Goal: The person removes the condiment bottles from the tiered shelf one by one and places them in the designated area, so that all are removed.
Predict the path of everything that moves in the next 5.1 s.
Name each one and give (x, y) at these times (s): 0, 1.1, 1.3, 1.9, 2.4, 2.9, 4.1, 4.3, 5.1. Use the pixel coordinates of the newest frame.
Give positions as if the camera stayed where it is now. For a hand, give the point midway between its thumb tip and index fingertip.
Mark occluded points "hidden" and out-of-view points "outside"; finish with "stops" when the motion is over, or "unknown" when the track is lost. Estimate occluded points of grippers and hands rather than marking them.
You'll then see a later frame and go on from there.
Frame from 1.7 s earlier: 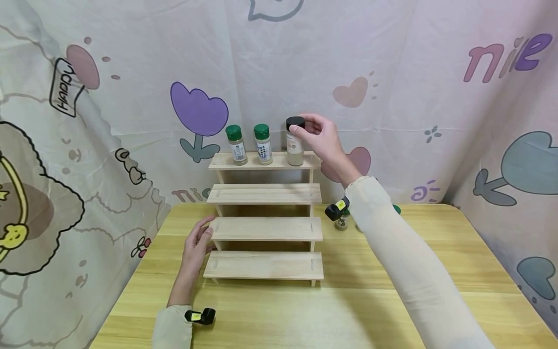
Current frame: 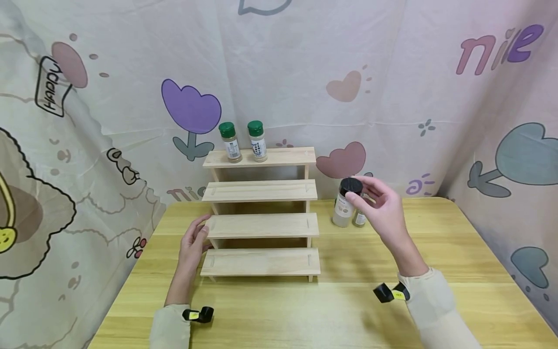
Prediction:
black-capped spice bottle: (346, 202) (348, 229) (348, 230) (344, 234) stops
right hand: (347, 188) (352, 220) (350, 222) (344, 225) (343, 226) (347, 219) (302, 171) (291, 161) (257, 131)

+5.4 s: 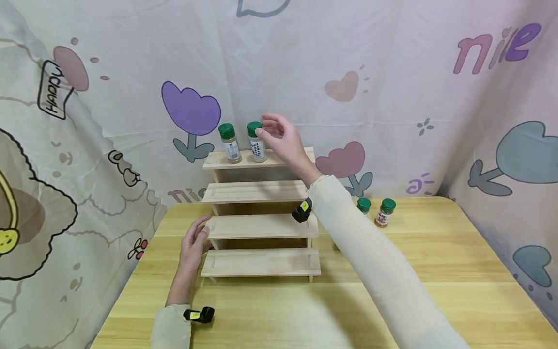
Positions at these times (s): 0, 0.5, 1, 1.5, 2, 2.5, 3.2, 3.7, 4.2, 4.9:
green-capped bottle of pale seasoning: (256, 142) (256, 142) (259, 143) (267, 145) (280, 154) (295, 170) (317, 199) (339, 215) (362, 224) (372, 226)
right hand: (253, 121) (248, 124) (249, 125) (258, 127) (271, 137) (290, 154) (316, 188) (338, 206) (366, 214) (375, 219)

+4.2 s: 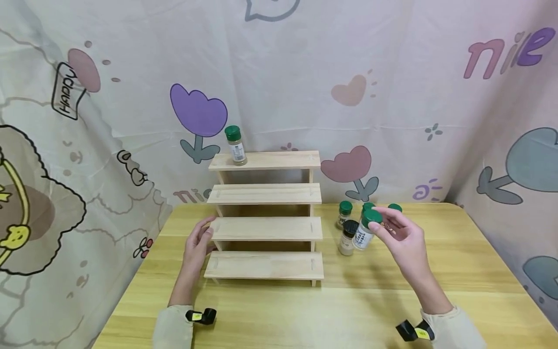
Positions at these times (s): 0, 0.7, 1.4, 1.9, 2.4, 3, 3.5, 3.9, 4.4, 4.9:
green-capped bottle of pale seasoning: (367, 230) (376, 232) (372, 241) (369, 242) (375, 238) stops
right hand: (371, 219) (380, 225) (374, 232) (372, 234) (375, 231) (378, 222) (350, 209) (320, 195) (288, 170) (260, 144)

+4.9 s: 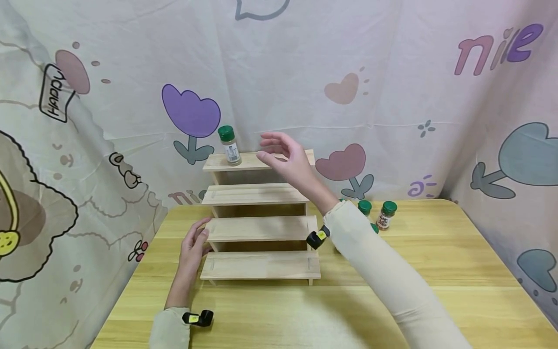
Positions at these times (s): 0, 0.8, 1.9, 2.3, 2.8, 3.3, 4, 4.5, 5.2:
green-capped bottle of tan spice: (229, 145) (229, 145) (231, 144) (239, 142) (257, 148) (281, 163) (318, 182) (342, 195) (383, 213)
right hand: (253, 144) (225, 126) (217, 128) (226, 125) (247, 131) (276, 146) (316, 168) (345, 185) (391, 204)

